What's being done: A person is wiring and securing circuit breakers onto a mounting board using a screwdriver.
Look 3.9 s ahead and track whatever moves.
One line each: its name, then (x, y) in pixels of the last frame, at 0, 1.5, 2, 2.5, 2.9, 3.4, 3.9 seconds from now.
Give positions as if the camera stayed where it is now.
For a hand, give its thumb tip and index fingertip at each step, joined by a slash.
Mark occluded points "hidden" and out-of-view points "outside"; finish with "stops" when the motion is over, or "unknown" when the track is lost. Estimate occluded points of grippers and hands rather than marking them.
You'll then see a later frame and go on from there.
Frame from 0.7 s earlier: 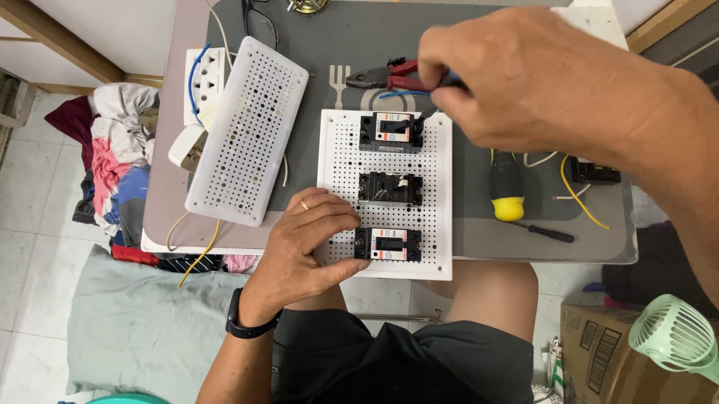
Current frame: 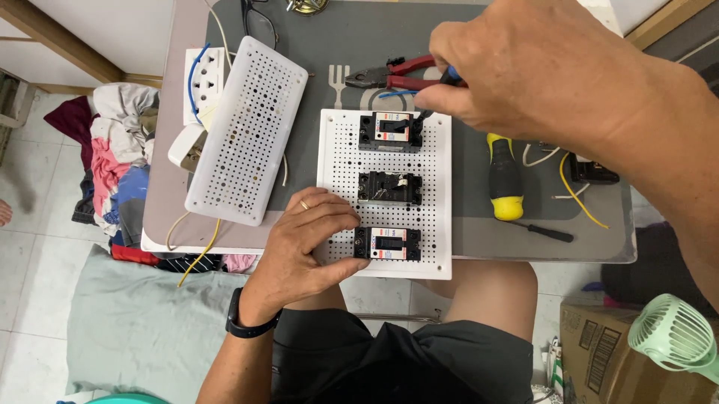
right hand: (420, 98)/(478, 64) (424, 80)/(492, 70) (434, 88)/(483, 60) (421, 88)/(490, 66) (428, 81)/(486, 70) (423, 85)/(489, 71) (435, 89)/(462, 69)

